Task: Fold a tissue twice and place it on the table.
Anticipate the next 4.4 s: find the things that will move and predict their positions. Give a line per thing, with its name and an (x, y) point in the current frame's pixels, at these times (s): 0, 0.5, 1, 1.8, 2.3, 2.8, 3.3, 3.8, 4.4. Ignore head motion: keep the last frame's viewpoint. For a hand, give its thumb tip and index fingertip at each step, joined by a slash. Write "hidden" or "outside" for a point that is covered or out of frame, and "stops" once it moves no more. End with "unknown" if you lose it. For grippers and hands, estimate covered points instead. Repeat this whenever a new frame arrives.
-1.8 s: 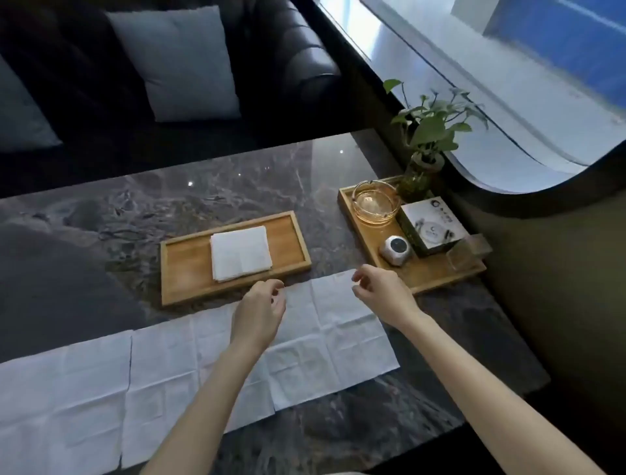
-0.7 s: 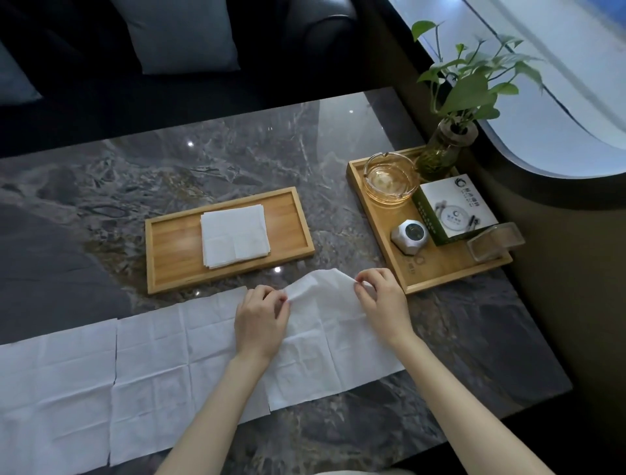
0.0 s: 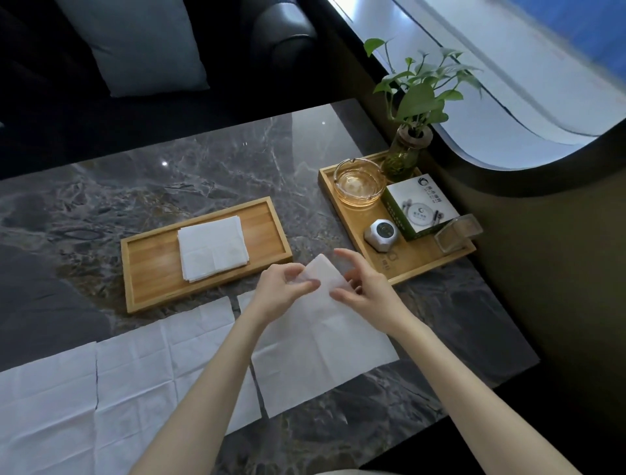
white paper tissue: (313, 335) (305, 311) (310, 302) (296, 316) (302, 334) (303, 336) (305, 332) (310, 334) (319, 341)
left hand: (324, 279)/(315, 284) (284, 263)/(284, 261) (251, 294)/(255, 275) (250, 299)/(255, 292) (237, 349)/(255, 334) (257, 361)/(265, 338) (291, 359)/(286, 331) (294, 368)/(288, 343) (302, 333)/(298, 318)
right hand: (327, 288)/(332, 248) (357, 294)/(355, 296) (370, 264)/(367, 255) (343, 268)/(339, 268) (354, 324)/(343, 318) (361, 336)/(345, 318) (324, 339)/(326, 317) (349, 327)/(342, 303) (340, 300)/(338, 280)

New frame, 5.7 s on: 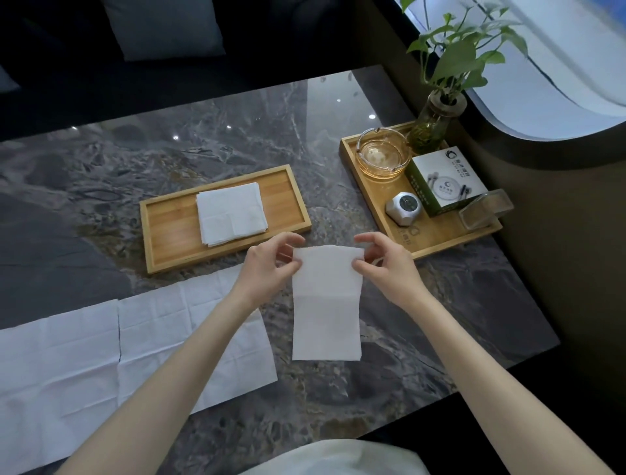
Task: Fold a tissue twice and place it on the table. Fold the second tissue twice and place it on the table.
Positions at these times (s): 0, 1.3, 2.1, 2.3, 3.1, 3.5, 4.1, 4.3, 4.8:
white paper tissue: (328, 302) (325, 329) (314, 302) (314, 298) (307, 301) stops
white paper tissue: (186, 338) (186, 338) (186, 338) (186, 338) (186, 338) (186, 338) (187, 341) (186, 341) (177, 356)
left hand: (300, 259)/(304, 244) (315, 327)/(315, 305) (301, 308)/(296, 273) (301, 306)/(295, 272) (193, 279)/(200, 264) (127, 299)/(132, 292) (141, 306)/(138, 307) (135, 311)/(135, 313) (203, 307)/(188, 266)
right hand: (353, 259)/(353, 242) (331, 340)/(330, 312) (334, 307)/(336, 285) (333, 299)/(334, 277) (264, 263)/(253, 263) (234, 267)/(234, 263) (241, 269)/(242, 269) (240, 270)/(239, 272) (216, 285)/(204, 283)

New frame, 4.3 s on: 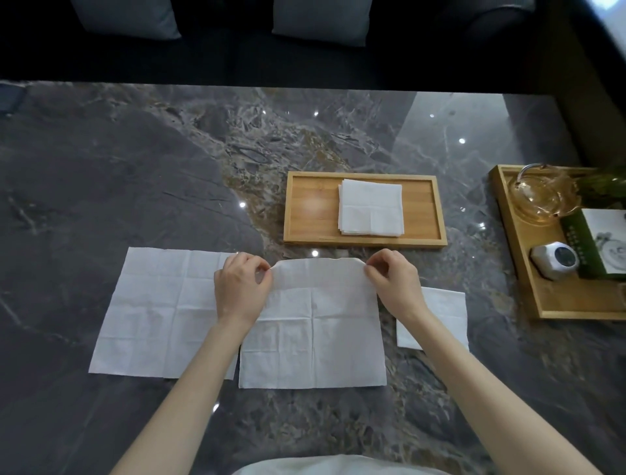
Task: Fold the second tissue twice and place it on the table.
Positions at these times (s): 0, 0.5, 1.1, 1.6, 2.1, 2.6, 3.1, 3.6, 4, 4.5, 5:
white paper tissue: (312, 317) (322, 332) (326, 335) (339, 324) (360, 338) (336, 345) (327, 318) (321, 347) (320, 341) (321, 343) (324, 339)
left hand: (265, 271)/(265, 273) (346, 293)/(341, 250) (348, 280)/(346, 268) (332, 265)/(330, 262) (299, 289)/(294, 283) (284, 274)/(283, 273) (281, 273)/(282, 269) (268, 325)/(274, 326) (263, 355)/(272, 354) (306, 354)/(309, 329) (303, 343)/(291, 311)
right hand: (369, 266)/(366, 268) (358, 276)/(350, 270) (379, 323)/(379, 308) (399, 316)/(402, 324) (430, 292)/(431, 301) (393, 273)/(392, 274) (375, 270)/(372, 270) (376, 335)/(373, 335) (373, 360)/(368, 361) (352, 343)/(343, 326) (360, 340)/(359, 316)

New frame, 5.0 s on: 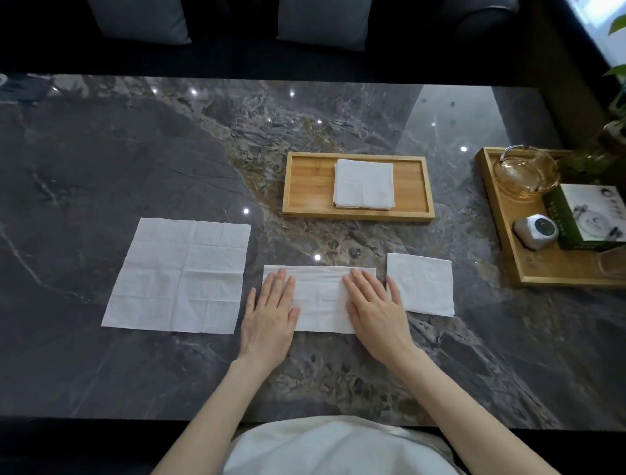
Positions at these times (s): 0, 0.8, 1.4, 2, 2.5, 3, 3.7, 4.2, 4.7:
white paper tissue: (318, 299) (319, 299) (317, 298) (326, 304) (336, 249) (330, 264) (326, 277) stops
left hand: (298, 299)/(288, 276) (299, 305)/(297, 298) (369, 276)/(371, 258) (362, 265)/(361, 266) (337, 212)/(335, 198) (296, 275)/(302, 269) (303, 264)/(305, 259) (308, 274)/(305, 258) (300, 289)/(303, 275)
right hand: (352, 301)/(352, 283) (373, 320)/(371, 320) (377, 334)/(375, 328) (381, 314)/(380, 316) (377, 238)/(391, 216) (359, 278)/(360, 275) (354, 258)/(354, 262) (346, 277)/(348, 262) (354, 293)/(351, 280)

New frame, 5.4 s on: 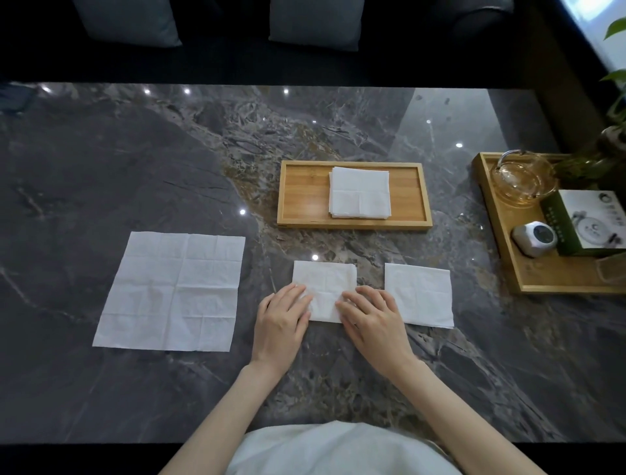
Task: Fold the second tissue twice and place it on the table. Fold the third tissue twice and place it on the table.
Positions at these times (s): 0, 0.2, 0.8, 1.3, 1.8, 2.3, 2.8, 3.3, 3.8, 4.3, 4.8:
white paper tissue: (175, 287) (175, 287) (175, 287) (175, 287) (181, 290) (180, 289) (164, 290) (165, 280) (155, 267) (124, 290) (177, 294)
left hand: (306, 310)/(310, 298) (303, 303)/(305, 293) (206, 276)/(203, 261) (151, 261)/(147, 247) (141, 242)/(140, 224) (137, 243)/(140, 246) (191, 251)/(195, 208) (166, 227)/(158, 237) (107, 223)/(107, 218) (67, 233)/(74, 228) (137, 261)/(145, 255)
right hand: (344, 312)/(341, 306) (338, 306)/(337, 301) (272, 259)/(268, 250) (236, 252)/(240, 239) (234, 248)/(242, 233) (229, 245)/(230, 246) (184, 244)/(188, 240) (210, 302)/(227, 282) (220, 245)/(218, 247) (184, 230)/(184, 237) (233, 252)/(228, 252)

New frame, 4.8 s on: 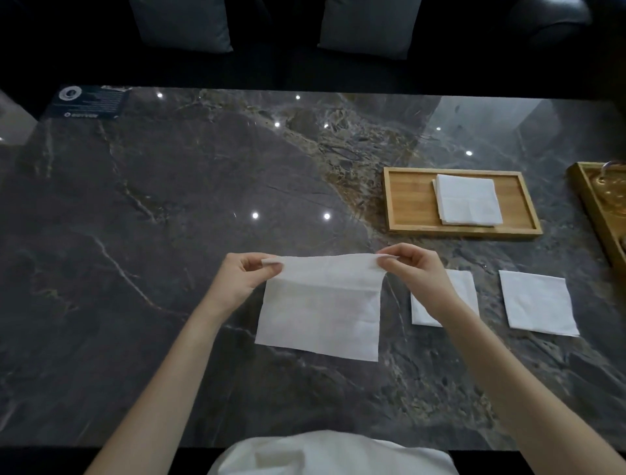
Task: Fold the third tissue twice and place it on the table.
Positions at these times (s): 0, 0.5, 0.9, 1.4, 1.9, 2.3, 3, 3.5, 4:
white paper tissue: (321, 299) (316, 317) (317, 318) (318, 318) (324, 321) (327, 313) (340, 310) (336, 309) (340, 312)
left hand: (281, 266)/(284, 259) (264, 310)/(273, 304) (252, 329)/(274, 319) (312, 318)/(306, 290) (290, 316)/(278, 286) (290, 318)/(282, 305) (327, 284)/(327, 276) (344, 257)/(344, 238) (335, 254)/(339, 244)
right hand: (377, 258)/(374, 258) (363, 324)/(360, 324) (374, 333)/(359, 331) (326, 324)/(331, 299) (373, 320)/(379, 302) (369, 292)/(376, 280) (380, 275)/(385, 257) (388, 290)/(399, 283) (384, 274)/(385, 276)

